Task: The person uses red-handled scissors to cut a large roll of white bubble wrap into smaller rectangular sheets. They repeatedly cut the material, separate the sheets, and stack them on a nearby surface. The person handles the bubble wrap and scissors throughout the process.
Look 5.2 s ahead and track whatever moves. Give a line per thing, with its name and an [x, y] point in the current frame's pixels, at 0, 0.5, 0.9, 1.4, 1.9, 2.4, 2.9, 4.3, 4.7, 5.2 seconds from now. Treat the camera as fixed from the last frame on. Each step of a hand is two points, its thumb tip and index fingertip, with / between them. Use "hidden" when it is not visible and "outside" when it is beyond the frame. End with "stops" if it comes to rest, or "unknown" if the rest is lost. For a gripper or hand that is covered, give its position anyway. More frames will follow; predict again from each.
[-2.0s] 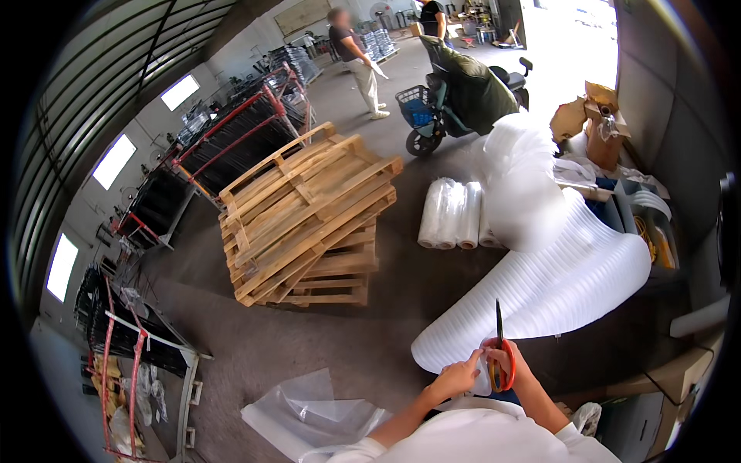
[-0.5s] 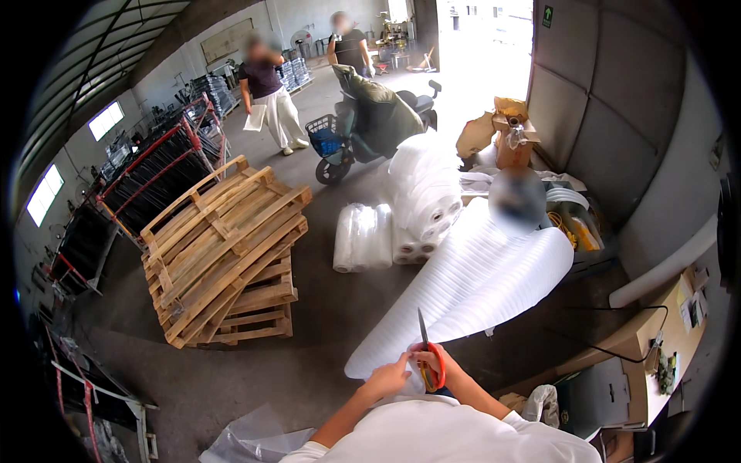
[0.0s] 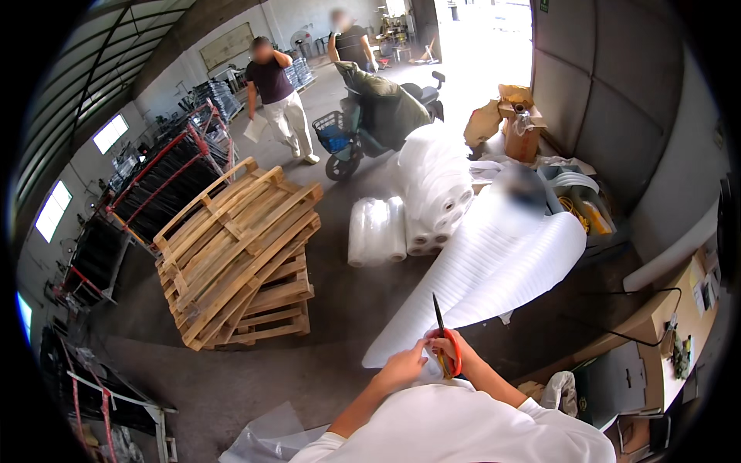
red-handled scissors: [443, 336] [444, 336] [444, 337] [443, 338] [445, 340] [442, 323] [421, 326] [600, 396] outside [435, 454]
large white foam wrap sheet: [486, 266] [485, 267] [485, 266] [486, 267] [484, 268] [492, 262] [496, 263] [519, 340] [519, 362] [496, 360]
left hand: [426, 360]/[425, 345] [428, 360]/[425, 345] [426, 361]/[425, 347] [425, 362]/[424, 347] [426, 361]/[426, 348] [426, 351]/[422, 328] [419, 337]/[412, 325] [437, 401]/[442, 404] [438, 405]/[441, 405] [439, 413]/[439, 413]
right hand: [432, 341]/[428, 340] [432, 343]/[429, 341] [432, 344]/[428, 343] [431, 345]/[428, 343] [434, 346]/[429, 345] [431, 327]/[427, 317] [416, 333]/[405, 321] [587, 397]/[597, 375] [553, 462]/[554, 461] [428, 461]/[430, 452]

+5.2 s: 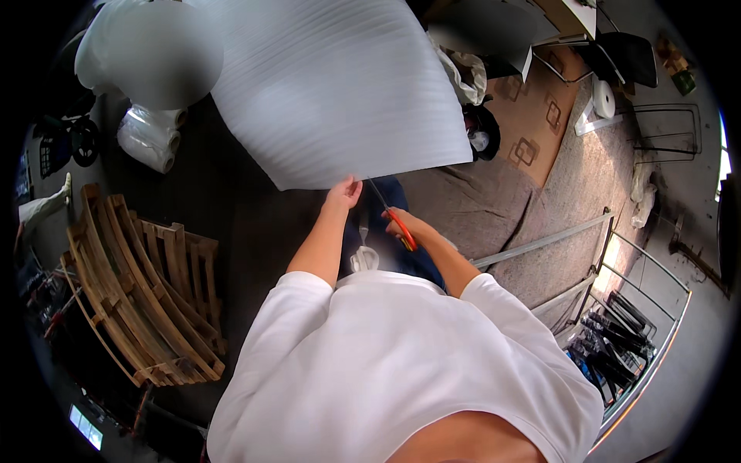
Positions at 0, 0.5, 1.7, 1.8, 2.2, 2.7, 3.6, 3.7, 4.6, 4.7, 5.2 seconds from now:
red-handled scissors: [390, 214] [355, 190] [346, 185] [344, 188] [344, 190] [329, 196] [325, 190] [322, 181] [313, 109] [311, 97] [285, 69]
large white foam wrap sheet: [336, 81] [285, 66] [273, 62] [271, 65] [273, 65] [301, 75] [276, 73] [281, 73] [262, 75] [262, 69] [248, 40]
left hand: [348, 174]/[349, 175] [347, 177]/[348, 175] [336, 171]/[336, 177] [337, 171]/[337, 177] [335, 176]/[335, 180] [322, 186]/[320, 189] [316, 201]/[316, 207] [315, 203]/[314, 209] [319, 237]/[319, 240] [320, 244]/[319, 246] [306, 249]/[306, 252]
right hand: [393, 228]/[385, 216] [351, 207]/[349, 202] [338, 190]/[340, 198] [337, 193]/[339, 199] [335, 198]/[335, 201] [324, 197]/[326, 205] [318, 183]/[319, 198] [312, 176]/[315, 190] [300, 100]/[304, 112] [299, 87]/[304, 101] [275, 64]/[281, 78]

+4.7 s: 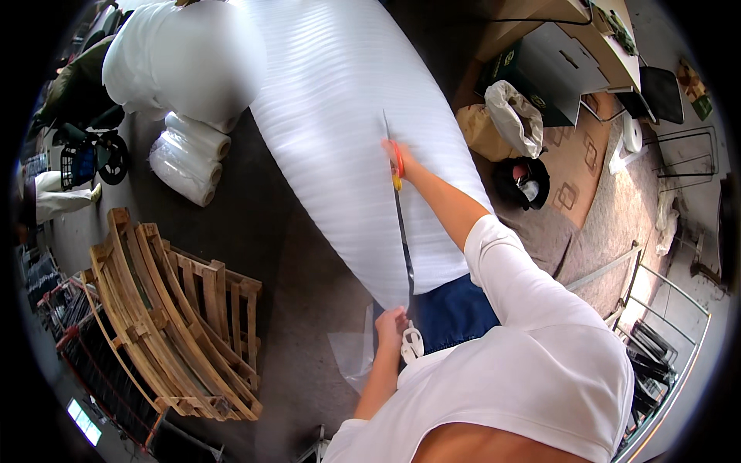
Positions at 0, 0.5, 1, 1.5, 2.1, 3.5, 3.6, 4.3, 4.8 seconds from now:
red-handled scissors: [393, 150] [366, 116] [381, 102] [378, 101] [355, 78] [324, 2] outside outside outside
large white foam wrap sheet: [347, 116] [322, 76] [332, 47] [330, 45] [313, 28] [287, 11] [286, 4] outside outside
left hand: [400, 308]/[399, 310] [384, 312]/[385, 316] [357, 118]/[378, 110] [355, 110]/[365, 112] [332, 98]/[340, 101] [302, 131]/[317, 128] [307, 68]/[323, 70] [305, 30]/[308, 34] [288, 32]/[294, 36]
right hand: [381, 139]/[384, 154] [356, 110]/[361, 125] [371, 98]/[378, 111] [369, 93]/[369, 110] [351, 67]/[345, 88] outside/[320, 10] outside/[319, 8] outside outside

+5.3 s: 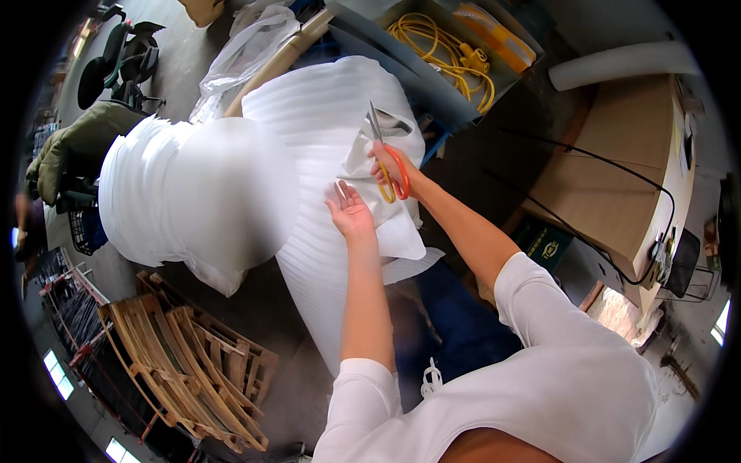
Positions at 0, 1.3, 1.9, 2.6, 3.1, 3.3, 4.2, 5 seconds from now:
red-handled scissors: [384, 153] [345, 109] [342, 79] [561, 272] [637, 251] [637, 245] hidden hidden
large white foam wrap sheet: [315, 185] [315, 190] outside stops
white foam wrap strip: [391, 220] [391, 220] [375, 176] [443, 315] [595, 336] [647, 315] outside outside
left hand: [321, 203]/[335, 189] [312, 244]/[321, 232] [349, 224]/[330, 218] [320, 333]/[312, 315] [575, 318]/[568, 287] [638, 300]/[629, 268] outside unknown
right hand: [376, 141]/[370, 158] [341, 104]/[335, 120] [337, 66]/[325, 90] [557, 273]/[559, 268] [633, 254]/[637, 254] [635, 246]/[639, 247] [83, 158]/[83, 87] unknown

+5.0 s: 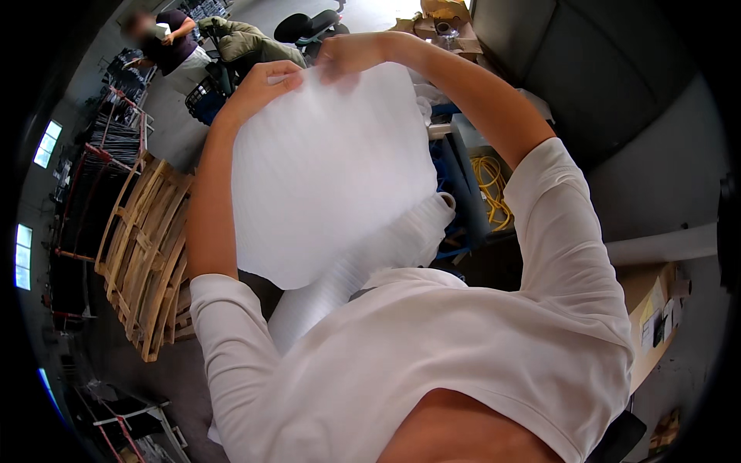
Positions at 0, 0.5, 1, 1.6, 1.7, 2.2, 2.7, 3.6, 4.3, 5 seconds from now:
white foam wrap strip: [330, 174] [336, 176] [371, 204] [338, 198] [312, 195] [328, 193] [349, 208] [311, 200] [353, 206] [398, 209]
bunch of small white foam sheets: hidden hidden hidden hidden [440, 184] [466, 211] [457, 188] [442, 200] [441, 173] [455, 191]
left hand: [300, 78]/[301, 81] [304, 84]/[303, 94] [340, 81]/[344, 90] [247, 72]/[252, 80] [208, 76]/[213, 83] [347, 78]/[347, 81] [343, 120]/[341, 122] [197, 112]/[204, 122] [378, 131]/[378, 133] [363, 149]/[362, 156]
right hand: [327, 83]/[334, 81] [317, 94]/[311, 89] [365, 92]/[358, 94] [442, 181]/[432, 183] [484, 240]/[475, 240] [415, 132]/[409, 128] [378, 107]/[368, 107] [483, 249]/[481, 249] [417, 129]/[416, 124] [383, 151]/[380, 145]

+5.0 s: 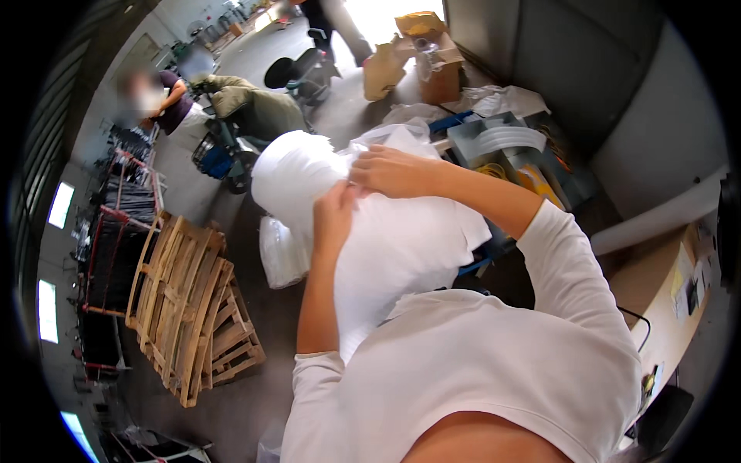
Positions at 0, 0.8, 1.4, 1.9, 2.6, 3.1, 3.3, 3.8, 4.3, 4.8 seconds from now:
white foam wrap strip: [388, 243] [304, 259] [351, 249] [371, 248] [387, 264] [288, 274] [329, 287] [356, 261] [366, 278] [313, 278]
bunch of small white foam sheets: [446, 214] [516, 246] [427, 176] [414, 146] [428, 196] [554, 267] [488, 232] [427, 225] [413, 218] [472, 250]
left hand: [352, 189]/[354, 195] [260, 180]/[263, 183] [347, 198]/[341, 201] [361, 198]/[360, 197] [348, 200]/[351, 205] [193, 229]/[199, 230] [316, 192]/[315, 191] [343, 226]/[340, 227] [358, 207]/[356, 209] [199, 238]/[205, 236]
right hand: [369, 189]/[366, 184] [482, 216]/[484, 216] [389, 172]/[387, 169] [370, 194]/[360, 192] [386, 218]/[382, 212] [538, 261]/[535, 257] [464, 202]/[456, 200] [414, 188]/[407, 185] [375, 204]/[363, 201] [492, 258]/[491, 259]

